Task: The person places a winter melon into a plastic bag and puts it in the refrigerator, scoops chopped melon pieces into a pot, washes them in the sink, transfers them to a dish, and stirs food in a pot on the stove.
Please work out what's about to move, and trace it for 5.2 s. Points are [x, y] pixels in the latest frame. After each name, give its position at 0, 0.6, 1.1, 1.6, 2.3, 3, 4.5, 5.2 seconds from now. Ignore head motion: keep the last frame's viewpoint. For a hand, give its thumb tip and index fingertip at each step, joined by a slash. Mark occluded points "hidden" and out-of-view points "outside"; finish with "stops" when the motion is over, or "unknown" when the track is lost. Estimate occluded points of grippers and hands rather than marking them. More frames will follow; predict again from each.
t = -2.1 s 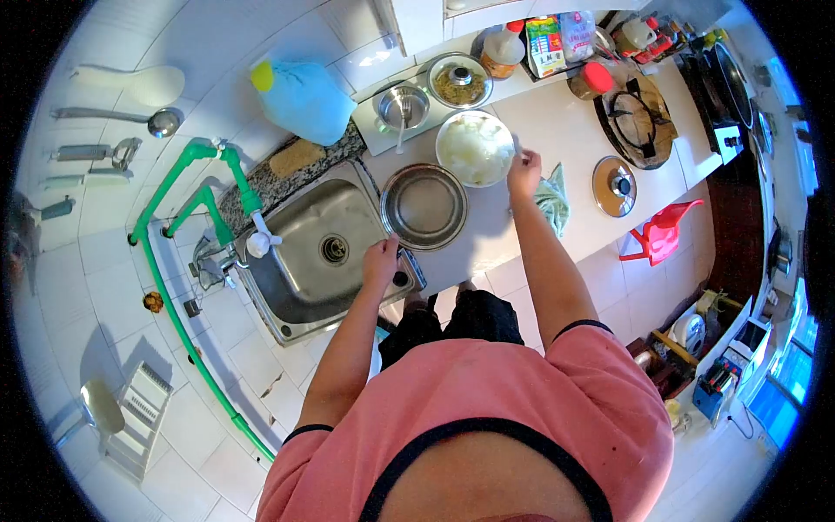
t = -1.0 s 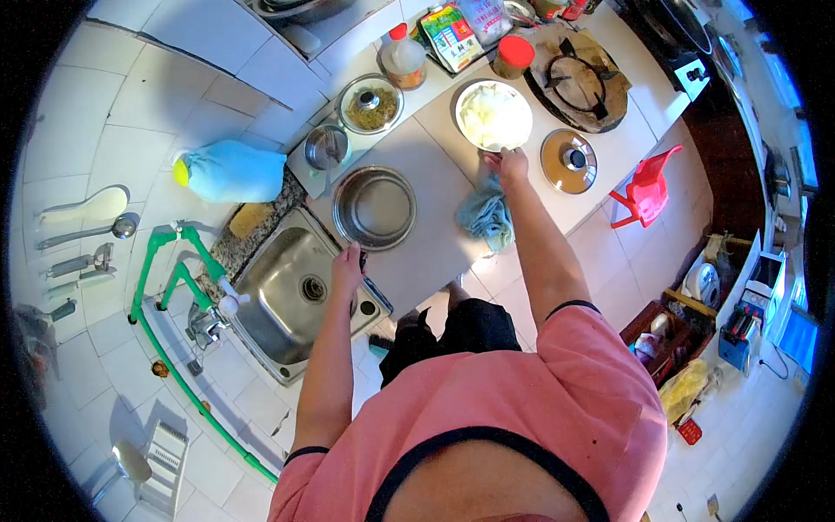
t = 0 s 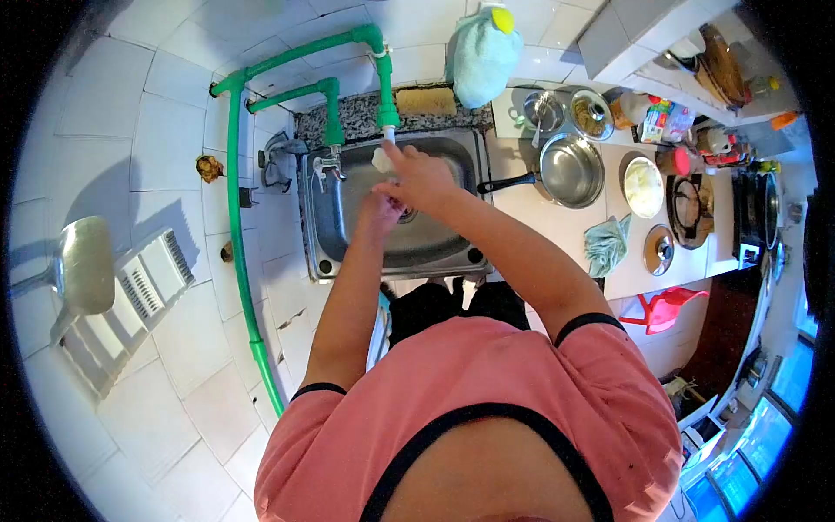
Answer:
light blue-green dishcloth: [605, 245] [605, 245] [605, 245] [605, 245] [605, 245] [605, 245] [555, 260] [591, 297]
white plastic tap knob: [385, 158] [386, 161] [386, 161] [386, 161] [386, 161] [385, 156] [367, 146] hidden
left hand: [382, 179]/[390, 181] [398, 159]/[406, 160] [417, 172]/[428, 180] [397, 144]/[404, 147] [392, 185]/[393, 179] [397, 169]/[394, 140] [430, 246]/[426, 227] [605, 339]/[611, 321]
right hand: [387, 186]/[396, 149] [408, 164]/[401, 153] [393, 153]/[389, 161] [381, 177]/[397, 157] [406, 191]/[412, 191] [455, 251]/[454, 247] [522, 292]/[528, 275] [562, 412]/[563, 411]

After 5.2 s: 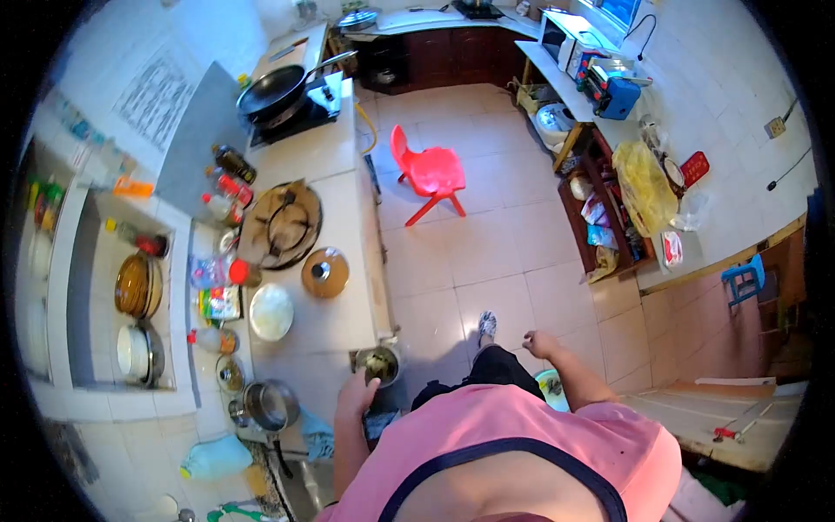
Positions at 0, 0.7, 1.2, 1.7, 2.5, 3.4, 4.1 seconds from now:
steel ladle with black grip: hidden [433, 9] [433, 9] [433, 9] [431, 12] outside outside
left hand: [379, 381]/[366, 368] outside outside unknown
right hand: [524, 345]/[526, 337] [541, 163]/[539, 160] [557, 129]/[558, 132] unknown

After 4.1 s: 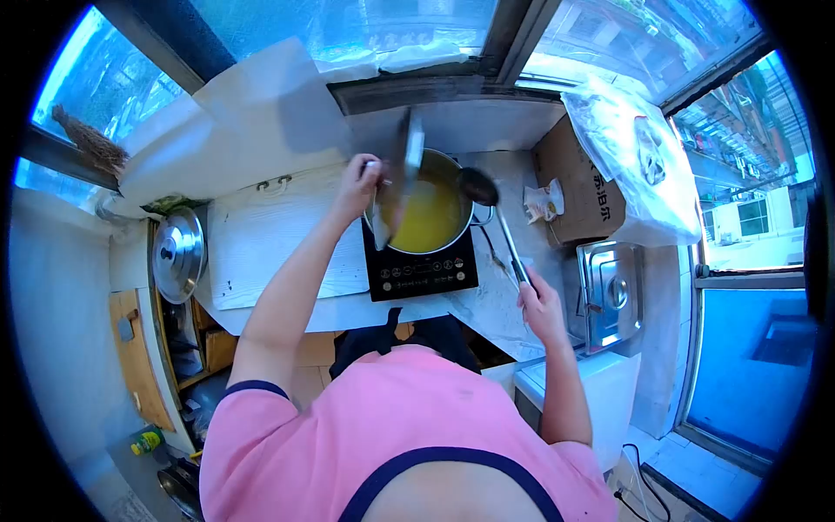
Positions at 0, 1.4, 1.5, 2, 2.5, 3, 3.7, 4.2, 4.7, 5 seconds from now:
steel ladle with black grip: [501, 224] [431, 230] [413, 231] [417, 229] [455, 232] [433, 220] [458, 236] [463, 250] hidden hidden
glass pot lid with steel knob: [397, 179] [291, 229] [290, 229] [287, 230] [281, 237] [287, 236] [422, 196] [419, 197] [421, 191] [421, 191]
left hand: [377, 165]/[376, 168] [275, 223]/[290, 227] [274, 223]/[290, 226] [270, 226]/[287, 227] [264, 232]/[280, 236] [270, 233]/[283, 236] [411, 185]/[400, 182] [431, 192]/[415, 176] [392, 275]/[379, 261] [317, 412]/[314, 410]
right hand: [525, 284]/[520, 273] [451, 256]/[449, 243] [439, 255]/[436, 244] [443, 248]/[444, 241] [465, 231]/[463, 239] [467, 243]/[459, 239] [468, 252]/[459, 234] [467, 272]/[466, 253] [434, 302]/[426, 296] [346, 385]/[341, 381]

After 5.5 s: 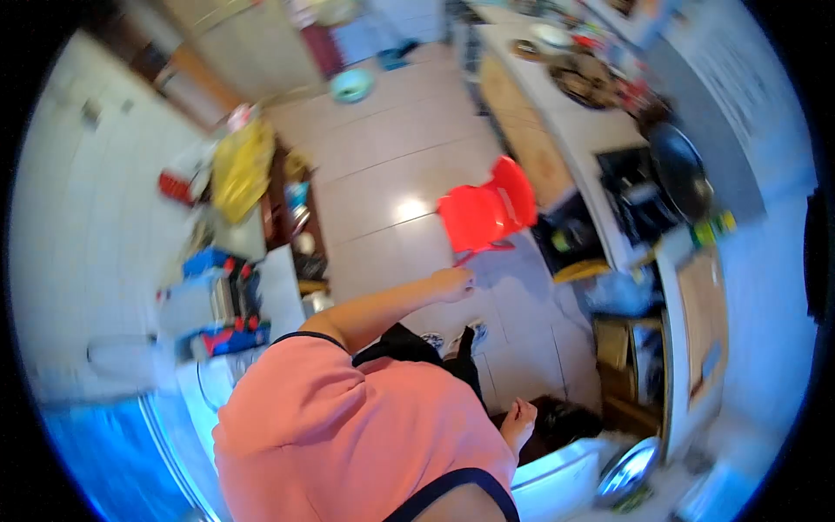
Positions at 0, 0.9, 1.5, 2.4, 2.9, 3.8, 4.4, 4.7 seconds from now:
left hand: [470, 295]/[467, 285] [322, 234]/[317, 233] [296, 196]/[292, 201] [307, 238]/[324, 241] [295, 250]/[302, 254] [309, 187]/[310, 198] [321, 69]/[318, 73] [358, 27]/[356, 29]
right hand: [516, 405]/[519, 401] [427, 184]/[426, 180] [359, 116]/[359, 116] [338, 142]/[343, 141] [291, 154]/[296, 151] [342, 103]/[343, 103] [407, 42]/[410, 43] [422, 12]/[425, 12]

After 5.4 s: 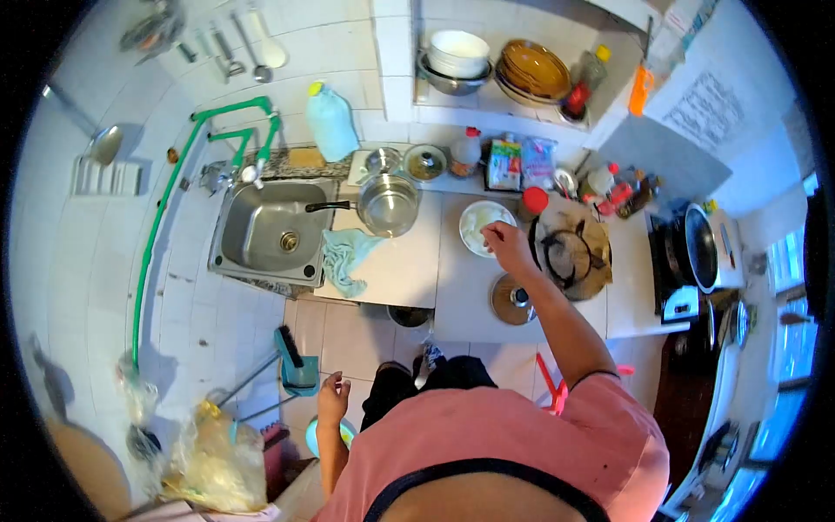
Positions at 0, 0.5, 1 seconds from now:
left hand: [347, 381]/[339, 372] [346, 294]/[345, 289] [326, 295]/[325, 286]
right hand: [484, 235]/[482, 236] [449, 231]/[450, 227] [467, 54]/[470, 48]

